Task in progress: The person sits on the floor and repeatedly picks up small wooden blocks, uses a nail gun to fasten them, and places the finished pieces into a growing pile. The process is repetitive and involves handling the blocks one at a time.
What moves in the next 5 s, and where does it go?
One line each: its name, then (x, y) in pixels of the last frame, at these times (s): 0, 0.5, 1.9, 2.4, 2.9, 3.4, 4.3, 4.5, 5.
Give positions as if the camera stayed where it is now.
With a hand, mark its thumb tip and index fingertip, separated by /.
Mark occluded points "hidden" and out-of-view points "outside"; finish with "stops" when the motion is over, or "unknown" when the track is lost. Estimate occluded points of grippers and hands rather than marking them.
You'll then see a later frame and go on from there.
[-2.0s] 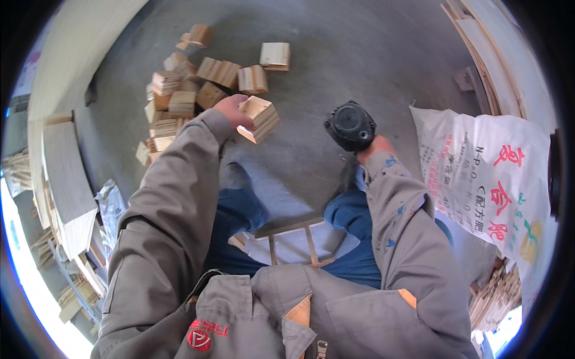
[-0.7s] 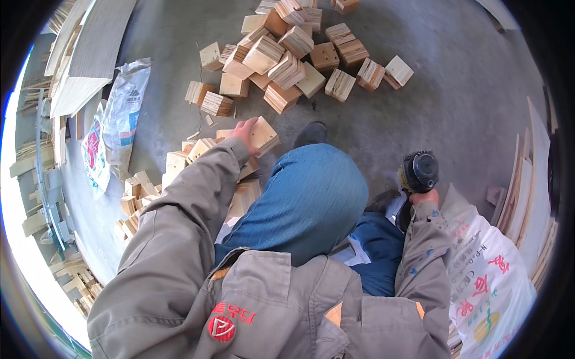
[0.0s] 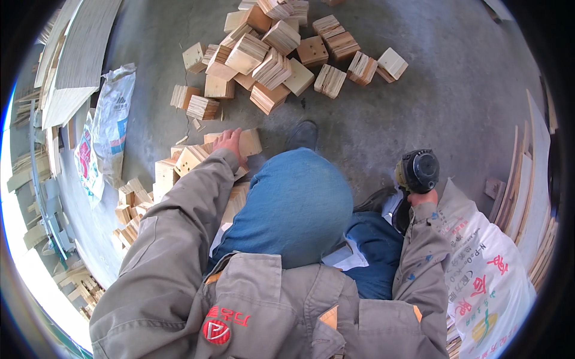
black and yellow nail gun: (418, 171) (416, 172) (409, 164) (407, 163) (408, 167) (414, 168) (419, 177) (424, 175) (410, 153)
layered plywood block: (248, 143) (322, 127) (322, 127) (322, 127) (322, 127) hidden hidden hidden hidden
layered plywood block: (247, 54) (247, 54) (384, 83) (388, 109) (373, 135) stops
left hand: (244, 159)/(238, 127) (263, 92)/(240, 65) (354, 93)/(376, 61) (372, 102)/(375, 78) (354, 128)/(347, 125) (350, 108)/(347, 109) (436, 95)/(436, 58) (433, 82)/(423, 50) (410, 65)/(391, 45)
right hand: (410, 199)/(416, 190) (411, 196)/(414, 190) (409, 191)/(411, 187) (408, 190)/(410, 184) (408, 192)/(411, 189) (412, 192)/(413, 190) (409, 201)/(414, 193) (412, 200)/(418, 184) (397, 185)/(404, 158)

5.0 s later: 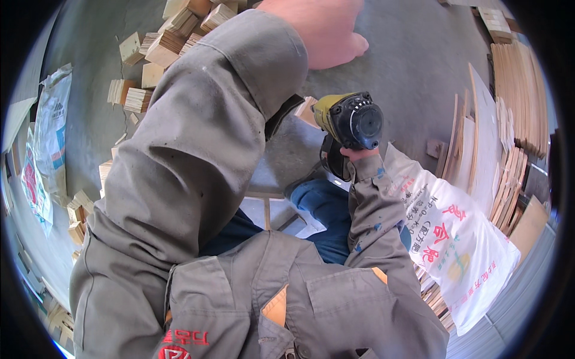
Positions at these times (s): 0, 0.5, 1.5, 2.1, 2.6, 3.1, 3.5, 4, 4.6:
black and yellow nail gun: (350, 122) (351, 123) (369, 135) (355, 137) (354, 134) (352, 140) stops
layered plywood block: (307, 111) (307, 111) (307, 111) (307, 111) (307, 111) (326, 81) (323, 79) (301, 109) (290, 100)
left hand: (359, 38)/(341, 22) (352, 37)/(332, 23) (355, 50)/(346, 23) (334, 67)/(331, 44) (306, 95)/(309, 70) (323, 98)/(327, 66) (323, 86)/(317, 68) (289, 95)/(294, 109) (283, 101)/(275, 104)
right hand: (340, 152)/(345, 127) (343, 151)/(347, 126) (358, 156)/(363, 145) (352, 157)/(355, 154) stops

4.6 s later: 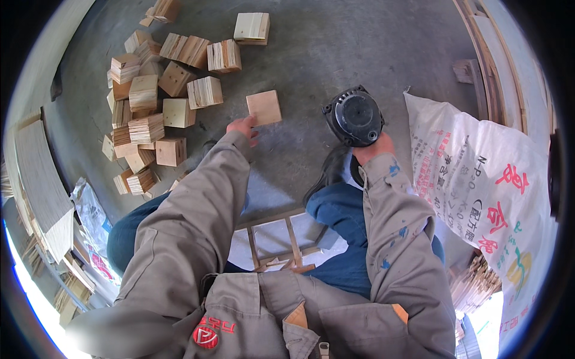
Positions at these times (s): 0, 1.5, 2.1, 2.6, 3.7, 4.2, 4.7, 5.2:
black and yellow nail gun: (354, 118) (360, 114) (315, 101) (322, 93) (333, 114) (331, 121) (329, 123) (330, 117)
layered plywood block: (263, 108) (266, 110) (266, 110) (266, 110) (266, 110) (266, 110) (270, 108) (222, 82)
left hand: (254, 115)/(253, 119) (109, 107)/(101, 76) (84, 127)/(89, 108) (87, 125)/(94, 109) (196, 128)/(187, 106) (260, 137)/(248, 98) (268, 122)/(257, 91) (201, 90)/(208, 67)
right hand: (358, 141)/(360, 135) (362, 146)/(362, 132) (321, 144)/(311, 114) (321, 136)/(319, 102) (348, 145)/(354, 138) (347, 146)/(349, 137) stops

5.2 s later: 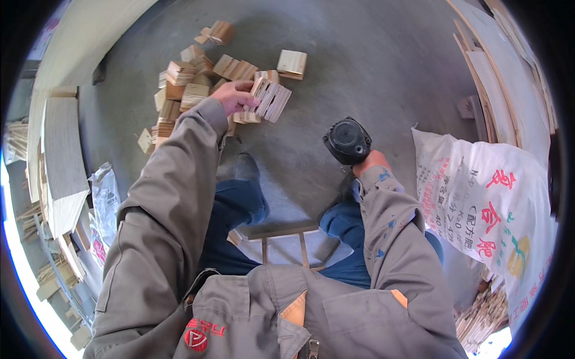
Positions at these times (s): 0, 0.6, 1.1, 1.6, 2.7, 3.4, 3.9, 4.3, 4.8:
layered plywood block: (269, 100) (172, 151) (182, 174) (179, 177) (179, 173) (176, 175) (183, 187) (200, 205) (197, 206)
left hand: (253, 102)/(258, 87) (156, 172)/(162, 130) (172, 192)/(173, 159) (172, 192)/(171, 165) (165, 178)/(177, 176) (162, 177)/(173, 173) (188, 200)/(173, 174) (203, 219)/(204, 194) (203, 214)/(196, 191)

